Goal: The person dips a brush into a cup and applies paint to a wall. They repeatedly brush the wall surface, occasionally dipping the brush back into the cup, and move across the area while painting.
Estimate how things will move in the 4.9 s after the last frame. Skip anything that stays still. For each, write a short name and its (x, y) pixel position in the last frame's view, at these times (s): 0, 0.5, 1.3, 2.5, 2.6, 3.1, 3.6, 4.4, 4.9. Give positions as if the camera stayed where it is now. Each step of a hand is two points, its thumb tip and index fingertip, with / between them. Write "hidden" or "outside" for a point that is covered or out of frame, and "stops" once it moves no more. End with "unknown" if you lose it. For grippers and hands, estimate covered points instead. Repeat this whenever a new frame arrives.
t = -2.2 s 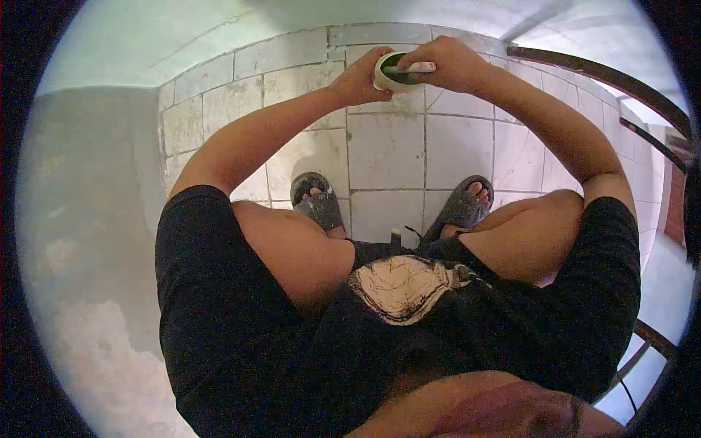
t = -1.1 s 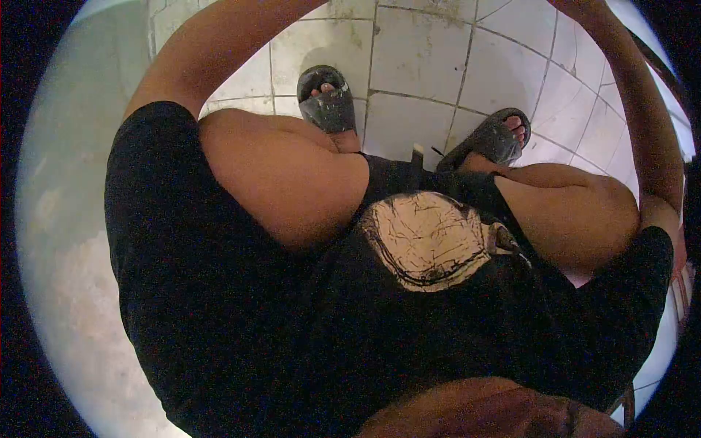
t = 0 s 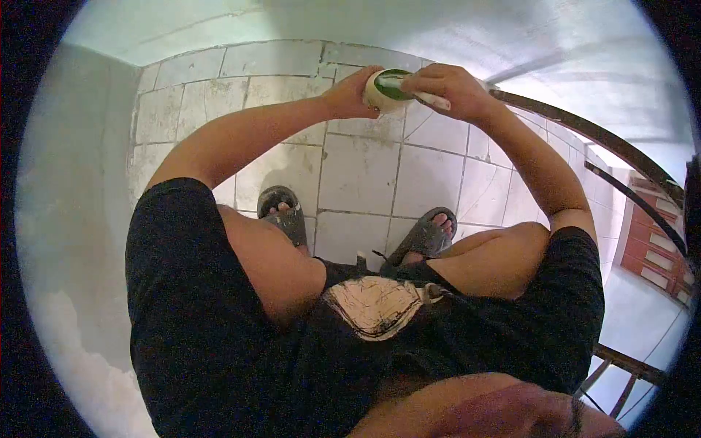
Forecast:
small cup of green paint: (389, 89) (391, 82) (406, 77) (412, 122) (413, 138) (399, 156) (446, 168) stops
paintbrush with pale handle: (414, 91) (427, 85) (445, 67) (444, 73) (435, 76) (444, 88) (451, 78) (477, 92) (477, 91)
left hand: (375, 113)/(385, 74) (379, 107)/(382, 66) (387, 100)/(391, 59) (380, 143)/(393, 110) (378, 155)/(395, 124) (363, 177)/(383, 147) (344, 42)/(330, 26) unknown
right hand: (420, 97)/(410, 86) (432, 93)/(424, 81) (459, 73)/(455, 63) (455, 83)/(451, 75) (462, 72)/(455, 73) (464, 84)/(455, 81) (471, 78)/(463, 75) (489, 101)/(486, 91) (490, 93)/(485, 85)

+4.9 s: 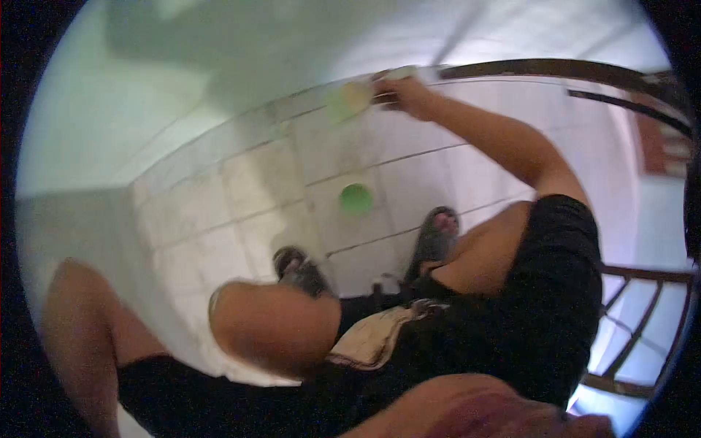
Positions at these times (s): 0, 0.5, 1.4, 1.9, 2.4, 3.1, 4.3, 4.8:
paintbrush with pale handle: (367, 93) (350, 87) (337, 95) (336, 91) (332, 92) (374, 5) hidden hidden
right hand: (379, 87)/(374, 80) (367, 78)/(364, 76) (349, 86)/(345, 82) (342, 79)/(337, 76) (352, 99)/(342, 89) (397, 2)/outside unknown

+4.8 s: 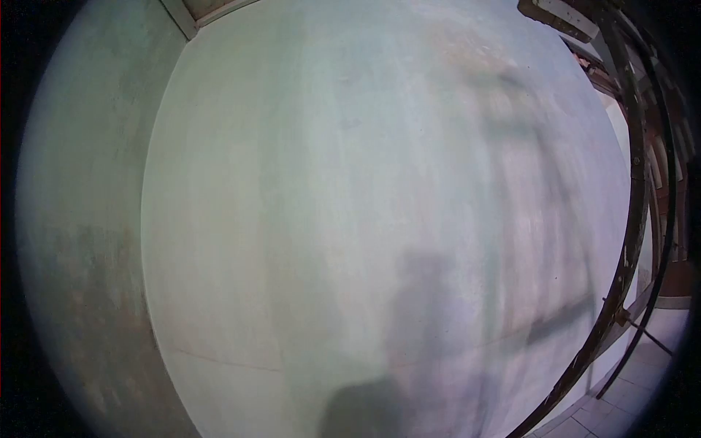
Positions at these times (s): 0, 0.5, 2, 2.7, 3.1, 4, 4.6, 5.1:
paintbrush with pale handle: hidden outside (392, 349) (394, 371) (400, 361) (385, 348) (402, 422) (400, 394)

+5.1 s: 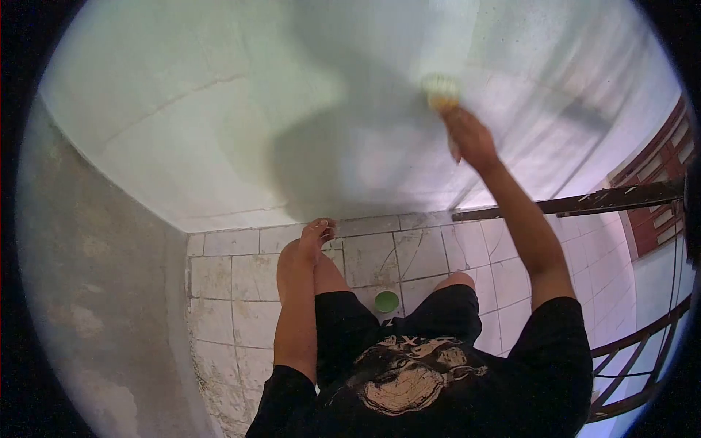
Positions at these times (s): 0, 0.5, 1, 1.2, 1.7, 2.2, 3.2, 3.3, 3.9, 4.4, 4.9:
paintbrush with pale handle: (445, 107) (449, 97) (422, 180) (430, 152) (468, 23) (467, 169) (442, 164) (442, 183) (428, 159) (419, 189) (417, 176)
left hand: (324, 221)/(331, 222) (324, 219)/(331, 221) (323, 222)/(331, 225) (321, 221)/(330, 224) (326, 218)/(335, 222) (325, 221)/(335, 226) (387, 203)/(388, 192) (395, 175)/(395, 166) (392, 159)/(394, 147) (355, 165)/(359, 153) (341, 172)/(347, 160)
right hand: (455, 131)/(445, 113) (466, 117)/(452, 93) (428, 199)/(419, 184) (440, 168)/(427, 154) (480, 49)/(468, 27) (474, 167)/(475, 163) (442, 164)/(443, 167) (440, 183)/(443, 184) (426, 165)/(434, 169) (421, 191)/(422, 191) (419, 181)/(423, 183)

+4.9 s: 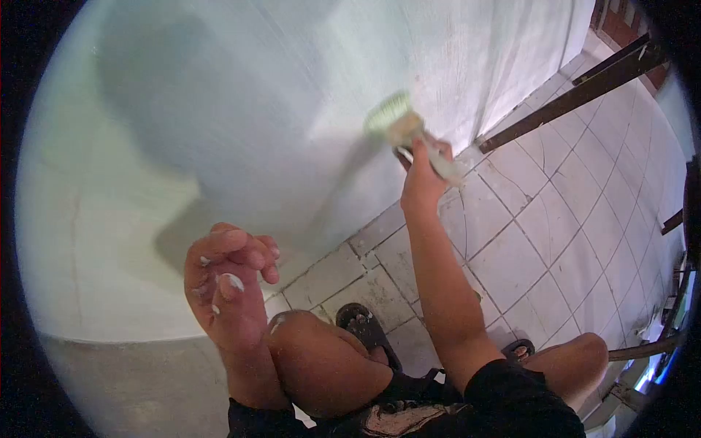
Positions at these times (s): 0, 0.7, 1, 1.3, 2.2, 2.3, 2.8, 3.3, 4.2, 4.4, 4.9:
small cup of green paint: (464, 303) (464, 303) (464, 303) (464, 303) (464, 303) (464, 303) (464, 303) (464, 303) (464, 303) (469, 305) (526, 272)
paintbrush with pale handle: (411, 135) (434, 118) (426, 184) (422, 160) (415, 169) (400, 122) outside (431, 190) (535, 207) (553, 214) (581, 222)
left hand: (224, 289)/(237, 229) (220, 340)/(233, 287) (234, 331)/(246, 277) (261, 374)/(259, 316) (279, 368)/(264, 342) (278, 364)/(260, 337) (274, 343)/(265, 301) (301, 434)/(268, 385) (455, 313)/(450, 284) (467, 309)/(464, 287) (514, 269)/(520, 257)
right hand: (418, 139)/(426, 138) (441, 132)/(447, 126) (427, 183)/(429, 183) (421, 155)/(424, 155) (418, 163)/(419, 165) (402, 113)/(408, 112) outside (432, 190)/(435, 188) (545, 211)/(544, 208) (564, 220)/(565, 218) (591, 233)/(592, 228)

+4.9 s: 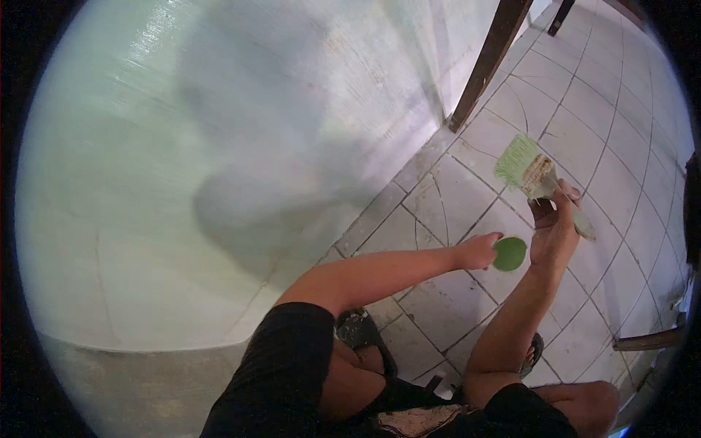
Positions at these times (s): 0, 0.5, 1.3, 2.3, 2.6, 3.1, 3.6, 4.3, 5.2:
small cup of green paint: (508, 254) (520, 244) (538, 228) stops
paintbrush with pale handle: (542, 181) (542, 179) (366, 179) (390, 194) (380, 185) (362, 176) (339, 162) (394, 193) (311, 132)
left hand: (492, 253)/(501, 238) (531, 240)/(524, 225) (254, 222)/(262, 222) (258, 255)/(267, 240) (265, 236)/(273, 228) (266, 224)/(276, 219) (262, 236)/(273, 229) (258, 258)/(269, 246) (257, 260)/(270, 247)
right hand: (560, 192)/(562, 185) (561, 192)/(563, 186) (368, 182)/(374, 176) (391, 193)/(395, 189) (380, 182)/(384, 179) (366, 183)/(372, 178) (335, 165)/(340, 159) (392, 193)/(395, 191) (318, 144)/(327, 138)

